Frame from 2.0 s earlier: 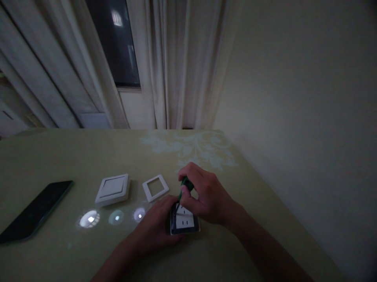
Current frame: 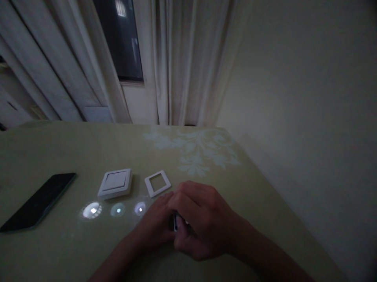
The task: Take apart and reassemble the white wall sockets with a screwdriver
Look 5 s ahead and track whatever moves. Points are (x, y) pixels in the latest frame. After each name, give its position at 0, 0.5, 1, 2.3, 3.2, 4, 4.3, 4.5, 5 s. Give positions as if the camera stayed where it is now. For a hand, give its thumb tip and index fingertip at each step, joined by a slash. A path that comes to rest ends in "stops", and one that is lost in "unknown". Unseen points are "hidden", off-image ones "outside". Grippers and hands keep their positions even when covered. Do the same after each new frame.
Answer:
green-handled screwdriver: hidden hidden (185, 199) (188, 194) (184, 199) (187, 205) (194, 200) (196, 201) (189, 204)
white wall socket with dark rim: hidden hidden (185, 216) (190, 214) hidden (193, 222) (193, 217) stops
right hand: (181, 222)/(175, 226) (183, 233)/(176, 239) (188, 203)/(183, 202) (191, 189)/(188, 187) (182, 197)/(180, 197) (178, 211)/(182, 206) (189, 184)/(199, 188) (197, 193)/(197, 194) (177, 195)/(188, 193)

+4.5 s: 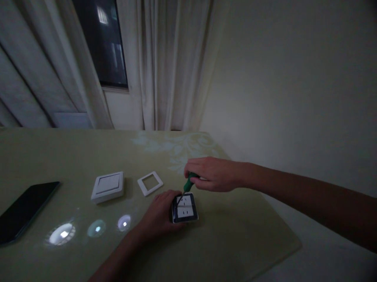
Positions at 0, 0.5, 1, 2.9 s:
right hand: (188, 180)/(187, 182) (172, 183)/(180, 182) (170, 178)/(183, 175) (171, 181)/(176, 173)

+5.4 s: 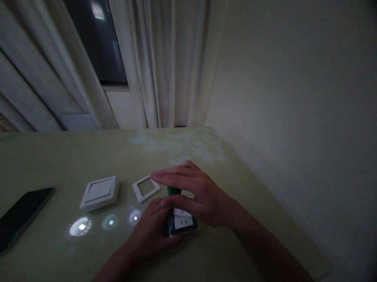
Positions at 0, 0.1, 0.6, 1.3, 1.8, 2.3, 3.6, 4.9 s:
green-handled screwdriver: (173, 194) (172, 192) (170, 196) (174, 199) (176, 195) (178, 190) (182, 185) (188, 182)
white wall socket with dark rim: (183, 219) (182, 219) (182, 218) (182, 219) (182, 218) (181, 218) (178, 215) (175, 211)
left hand: (180, 232)/(180, 207) (181, 234)/(180, 209) (179, 232)/(181, 208) (180, 232)/(179, 209) (181, 235)/(181, 207) (176, 232)/(180, 206) (176, 232)/(174, 196) (172, 226)/(172, 198)
right hand: (162, 202)/(148, 180) (165, 196)/(152, 172) (172, 202)/(151, 182) (170, 194)/(157, 183) (174, 193)/(153, 173) (162, 195)/(159, 182) (182, 181)/(176, 149) (186, 178)/(177, 160)

